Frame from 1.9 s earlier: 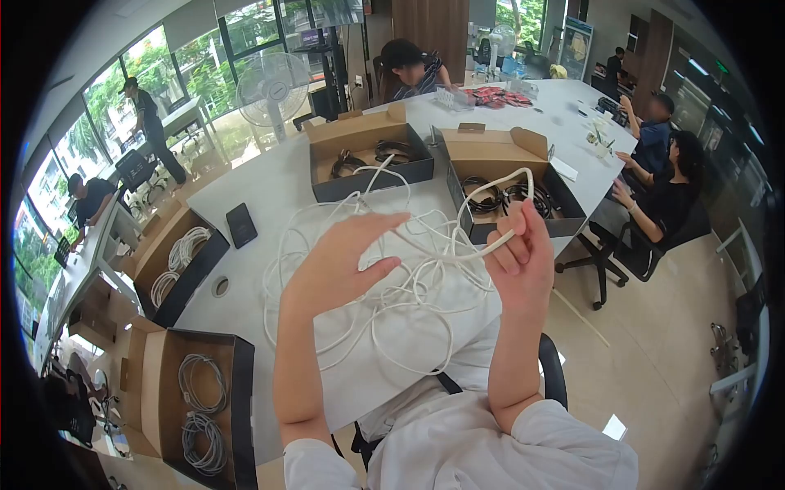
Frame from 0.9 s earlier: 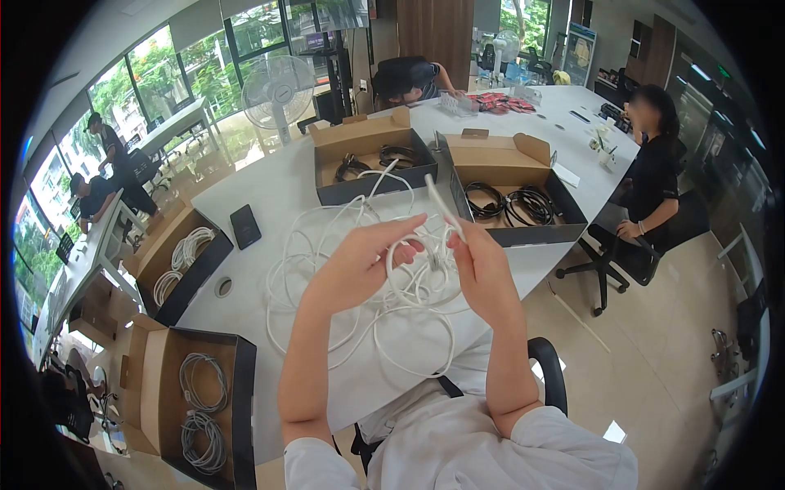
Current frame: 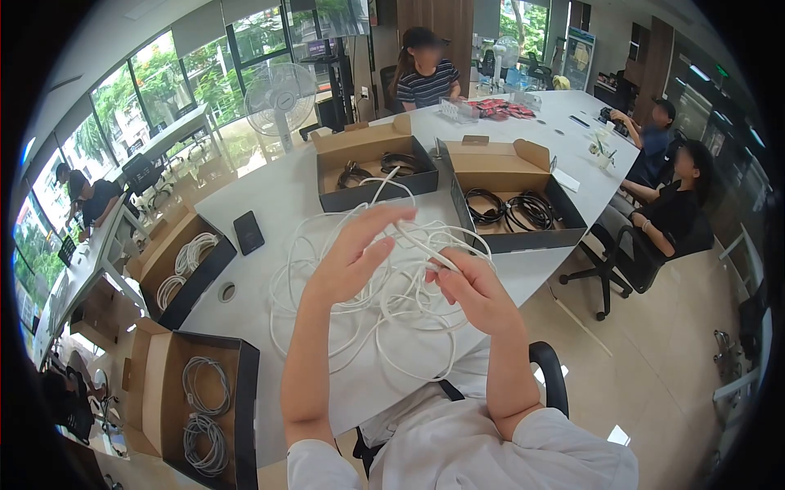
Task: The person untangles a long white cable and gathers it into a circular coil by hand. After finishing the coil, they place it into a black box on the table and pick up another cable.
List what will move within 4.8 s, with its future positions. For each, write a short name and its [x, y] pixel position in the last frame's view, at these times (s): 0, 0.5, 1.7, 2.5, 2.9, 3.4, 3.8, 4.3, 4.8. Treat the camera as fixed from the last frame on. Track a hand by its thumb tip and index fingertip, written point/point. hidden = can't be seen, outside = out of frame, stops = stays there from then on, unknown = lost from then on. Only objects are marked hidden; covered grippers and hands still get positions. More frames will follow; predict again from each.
long white cable: [427, 254] [443, 246] [444, 272] [439, 256] [466, 241] [477, 228] [449, 225] [434, 255] [436, 263]
left hand: [398, 247]/[407, 210] [419, 287]/[428, 270] [435, 267]/[432, 284] [418, 270]/[418, 275] [439, 307]/[439, 270] [465, 282]/[461, 273] [421, 226]/[428, 240] [419, 245]/[422, 255] [427, 259]/[431, 260]
right hand: [441, 275]/[431, 281] [470, 239]/[463, 240] [440, 272]/[436, 277] [457, 259]/[448, 257] [516, 243]/[506, 237] [521, 232]/[509, 235] [480, 245]/[469, 244] [459, 248]/[485, 208] [453, 247]/[436, 251]

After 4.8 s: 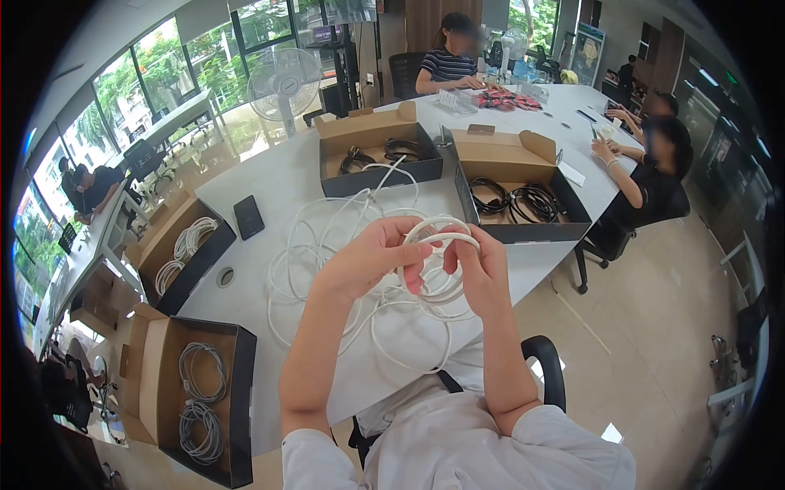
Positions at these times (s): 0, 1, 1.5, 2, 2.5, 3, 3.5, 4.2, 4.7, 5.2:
long white cable: [439, 251] [428, 260] [470, 229] [549, 210] [426, 221] [412, 270] [400, 272] [389, 288] [421, 324] [465, 281]
left hand: [430, 246]/[435, 248] [429, 272]/[410, 178] [439, 263]/[405, 173] [383, 211]/[390, 201] [354, 201]/[349, 158] [360, 206]/[385, 184] [304, 191]/[326, 173] [225, 196]/[233, 180] [364, 201]/[377, 191] [434, 281]/[446, 255]
right hand: [457, 235]/[439, 238] [434, 258]/[426, 243] [519, 221]/[504, 209] [605, 233]/[590, 216] [499, 214]/[493, 209] [435, 274]/[431, 269] [437, 290]/[428, 288] [417, 313]/[414, 319] [408, 301]/[394, 313] [436, 258]/[421, 267]

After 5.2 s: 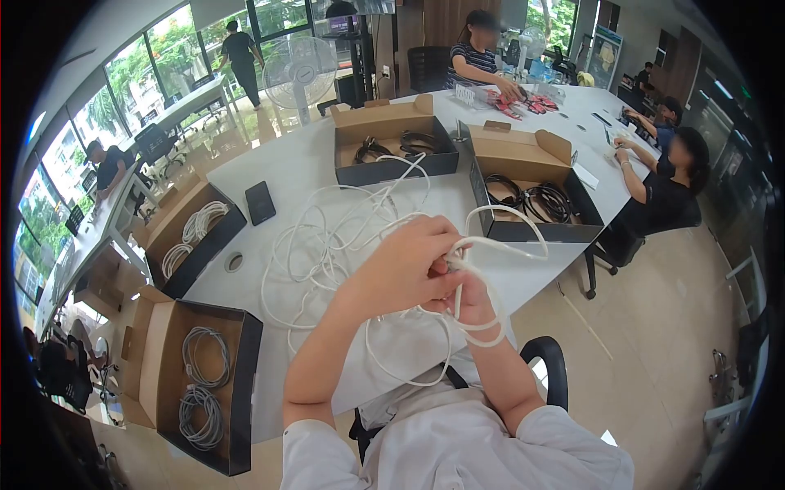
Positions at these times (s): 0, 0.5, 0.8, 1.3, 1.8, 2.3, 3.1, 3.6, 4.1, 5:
long white cable: [481, 276] [378, 178] [286, 154] [405, 195] [423, 195] [498, 188] [522, 226] [496, 253] [489, 207] [503, 230]
left hand: [450, 273]/[463, 248] [337, 168]/[346, 176] [244, 163]/[253, 165] [384, 202]/[373, 215] [383, 168]/[395, 196] [457, 200]/[473, 200] [467, 231]/[472, 219] [479, 214]/[480, 232] [464, 164]/[463, 198] [476, 183]/[484, 215]
right hand: [453, 251]/[437, 259] [470, 277]/[449, 268] [503, 272]/[484, 267] [429, 218]/[471, 156] [441, 200]/[434, 200] [541, 182]/[526, 201] [564, 187]/[538, 187] [504, 234]/[504, 212] [587, 208]/[594, 178] [534, 221]/[526, 210]

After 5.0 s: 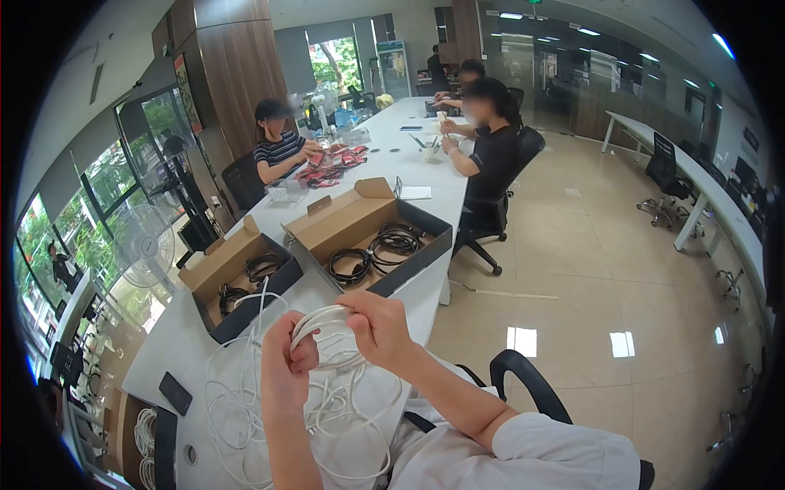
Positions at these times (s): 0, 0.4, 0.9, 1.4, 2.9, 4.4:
long white cable: [326, 333] [338, 334] [338, 339] [389, 287] [334, 298] [222, 312]
left hand: [281, 313]/[304, 332] [325, 322]/[326, 331] [337, 342]/[296, 295] [372, 361]/[357, 316] [315, 322]/[323, 317] [175, 344]/[196, 339]
right hand: [343, 312]/[338, 300] [349, 325]/[351, 290] [339, 329]/[332, 326] [421, 261]/[406, 263] [346, 305]/[356, 262] [326, 373]/[339, 376]

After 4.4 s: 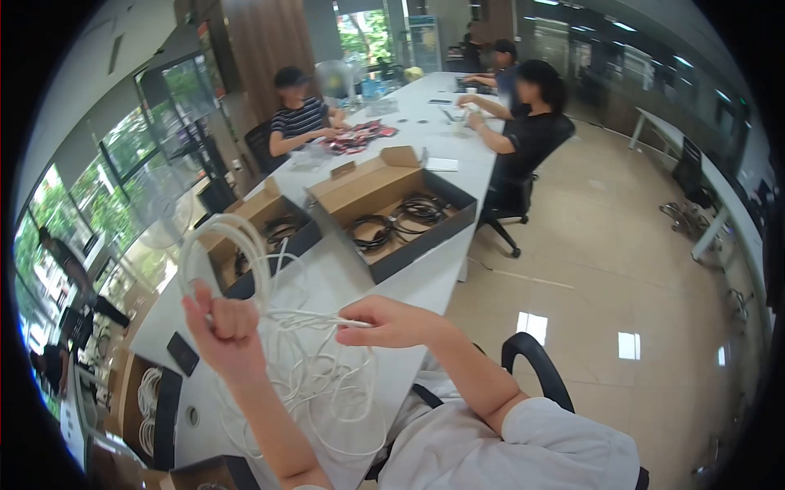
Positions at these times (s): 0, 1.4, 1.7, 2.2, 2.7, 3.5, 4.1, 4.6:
long white cable: [235, 267] [110, 354] [133, 325] [266, 291] [349, 330] [298, 297] [307, 310] [375, 244]
left hand: [183, 299]/[206, 294] [99, 387]/[113, 376] [109, 343]/[124, 339] [233, 279]/[247, 301] [339, 349]/[343, 357] [221, 272]/[310, 287] [234, 272]/[294, 265] [190, 271]/[219, 243]
right hand: [339, 337]/[352, 342] [453, 220]/[444, 235] [438, 221]/[429, 252] [334, 305]/[353, 306] [280, 259]/[292, 262] [376, 176]/[320, 191] [309, 307]/[307, 292] [418, 201]/[404, 193]

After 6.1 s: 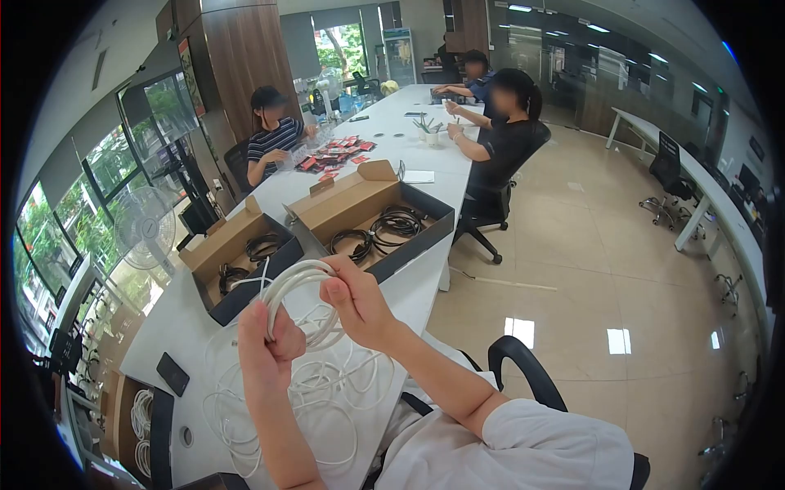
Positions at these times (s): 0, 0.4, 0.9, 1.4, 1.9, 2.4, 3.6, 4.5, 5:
long white cable: [302, 300] [246, 280] [238, 281] [300, 272] [318, 271] [248, 271] [163, 305] [184, 305] [346, 326]
left hand: [251, 300]/[270, 337] [196, 288]/[226, 315] [216, 329]/[240, 330] [343, 295]/[321, 294] [317, 293]/[330, 299] [218, 279]/[242, 285] [130, 337]/[149, 347] [135, 364]/[162, 371] [391, 357]/[377, 355]
right hand: [324, 280]/[318, 273] [328, 320]/[328, 268] [355, 270]/[336, 267] [355, 281]/[335, 258] [356, 288]/[352, 241] [328, 332]/[319, 316] [344, 363]/[305, 302] [326, 292]/[320, 305] [262, 248]/[280, 251]

